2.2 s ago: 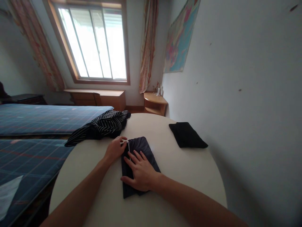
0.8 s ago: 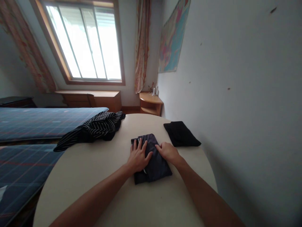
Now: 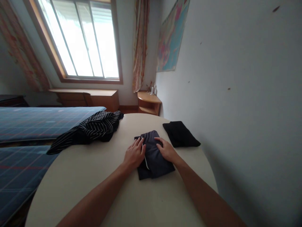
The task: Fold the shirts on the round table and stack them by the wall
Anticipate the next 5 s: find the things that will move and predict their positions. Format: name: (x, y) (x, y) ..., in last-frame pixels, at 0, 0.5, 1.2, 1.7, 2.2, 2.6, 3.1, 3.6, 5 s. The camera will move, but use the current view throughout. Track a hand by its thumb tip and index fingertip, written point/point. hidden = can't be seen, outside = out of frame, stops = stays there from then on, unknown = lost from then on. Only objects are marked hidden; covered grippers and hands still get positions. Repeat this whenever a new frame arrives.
folded dark gray shirt with white trim: (154, 154) (169, 136) (183, 130) (182, 132) (184, 132) stops
black shirt with white stripes: (93, 127) (93, 127) (93, 127) (93, 127) (93, 127) (93, 127) (95, 127) (97, 128) (99, 129)
left hand: (145, 146)/(143, 139) (140, 148)/(137, 140) (139, 148)/(137, 140) unknown
right hand: (158, 143)/(155, 137) (166, 127)/(164, 122) (181, 123)/(180, 119) (179, 123)/(180, 122) (171, 126)/(174, 123) (147, 141)/(149, 138) (149, 148)/(149, 141) stops

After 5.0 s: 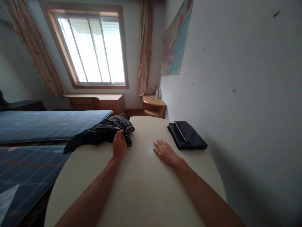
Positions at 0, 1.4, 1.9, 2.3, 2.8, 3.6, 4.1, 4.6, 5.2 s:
black shirt with white stripes: (108, 131) (121, 142) (136, 146) (143, 146) (137, 154) (139, 154) (139, 159) (136, 159) (140, 161)
left hand: (122, 134)/(125, 131) (148, 150)/(153, 148) (150, 152)/(148, 137) (140, 140)/(142, 140) (145, 153)/(150, 142) (137, 139)/(137, 139) (144, 146)/(146, 143) (130, 137)/(128, 135) (132, 137)/(130, 135)
right hand: (154, 149)/(154, 143) (149, 154)/(148, 136) (163, 139)/(165, 129) (168, 138)/(167, 133) (157, 146)/(154, 141) (161, 140)/(162, 138) (162, 139)/(159, 142) (156, 153)/(154, 139) (164, 138)/(164, 135)

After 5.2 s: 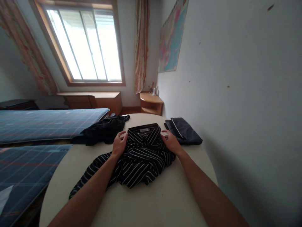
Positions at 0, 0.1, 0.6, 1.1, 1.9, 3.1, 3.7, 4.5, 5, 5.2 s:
black shirt with white stripes: (137, 158) (137, 159) (137, 160) (133, 156) (127, 144) (131, 148) (134, 144) (133, 148) (134, 149) (134, 146)
left hand: (128, 134)/(127, 132) (130, 136)/(127, 131) (130, 141)/(133, 129) (131, 130)/(133, 121) (112, 121)/(115, 117) (126, 150)/(124, 142) (121, 133)/(121, 130) (114, 138)/(112, 137) (114, 141)/(110, 135) (108, 137)/(104, 134)
right hand: (160, 134)/(161, 132) (160, 135)/(161, 130) (159, 142)/(157, 137) (157, 135)/(156, 130) (166, 133)/(164, 133) (159, 140)/(157, 131) (172, 128)/(177, 120) (171, 127)/(174, 119) (172, 131)/(173, 123) (177, 126)/(179, 121)

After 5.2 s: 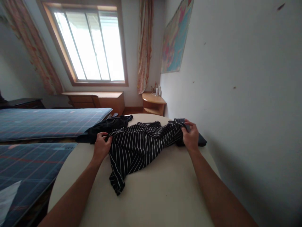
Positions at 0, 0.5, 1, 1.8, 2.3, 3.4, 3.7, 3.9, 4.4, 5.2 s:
black shirt with white stripes: (137, 146) (138, 148) (137, 147) (136, 146) (134, 146) (139, 143) (139, 143) (139, 143) (141, 139) (141, 142)
left hand: (112, 136)/(108, 134) (113, 141)/(113, 131) (109, 139)/(105, 130) (107, 141)/(106, 129) (106, 138)/(104, 135) (107, 141)/(101, 128) (106, 140)/(102, 136) (105, 136)/(103, 137) (108, 138)/(103, 126) (105, 138)/(103, 139)
right hand: (181, 127)/(183, 121) (178, 134)/(178, 127) (176, 129)/(175, 131) (179, 134)/(175, 126) (169, 136)/(172, 123) (180, 131)/(184, 125) (179, 129)/(179, 134) (181, 126)/(179, 128) (182, 128)/(181, 121) (182, 128)/(180, 127)

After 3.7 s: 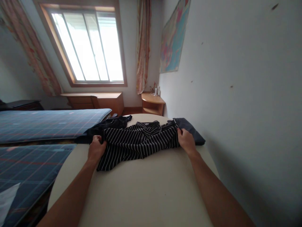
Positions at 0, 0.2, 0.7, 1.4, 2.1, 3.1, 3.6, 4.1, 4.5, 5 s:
black shirt with white stripes: (138, 143) (138, 142) (140, 139) (140, 142) (141, 138) (138, 143) (138, 143) (137, 140) (138, 150) (142, 151)
left hand: (106, 140)/(101, 137) (104, 137)/(102, 137) (107, 139)/(102, 126) (104, 138)/(102, 139) unknown
right hand: (178, 129)/(178, 133) (179, 125)/(178, 128) (181, 127)/(180, 121) (180, 127)/(178, 126) (185, 129)/(184, 122) (173, 139)/(166, 138) (162, 160)/(159, 148) (161, 141)/(161, 144) (158, 144)/(162, 151) (152, 165)/(151, 155)

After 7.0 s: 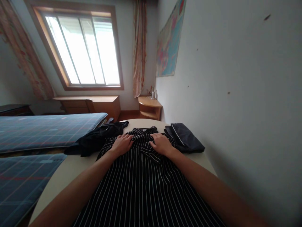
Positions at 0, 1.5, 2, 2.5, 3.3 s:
black shirt with white stripes: (143, 177) (143, 162) (142, 170) (139, 175) (139, 172)
left hand: (133, 141)/(133, 137) (138, 133)/(138, 130) (138, 149)/(139, 143) (121, 141)/(120, 135) (91, 121)/(88, 119)
right hand: (150, 141)/(150, 135) (148, 128)/(148, 129) (143, 141)/(145, 139) (140, 157)/(139, 149) (142, 154)/(141, 147)

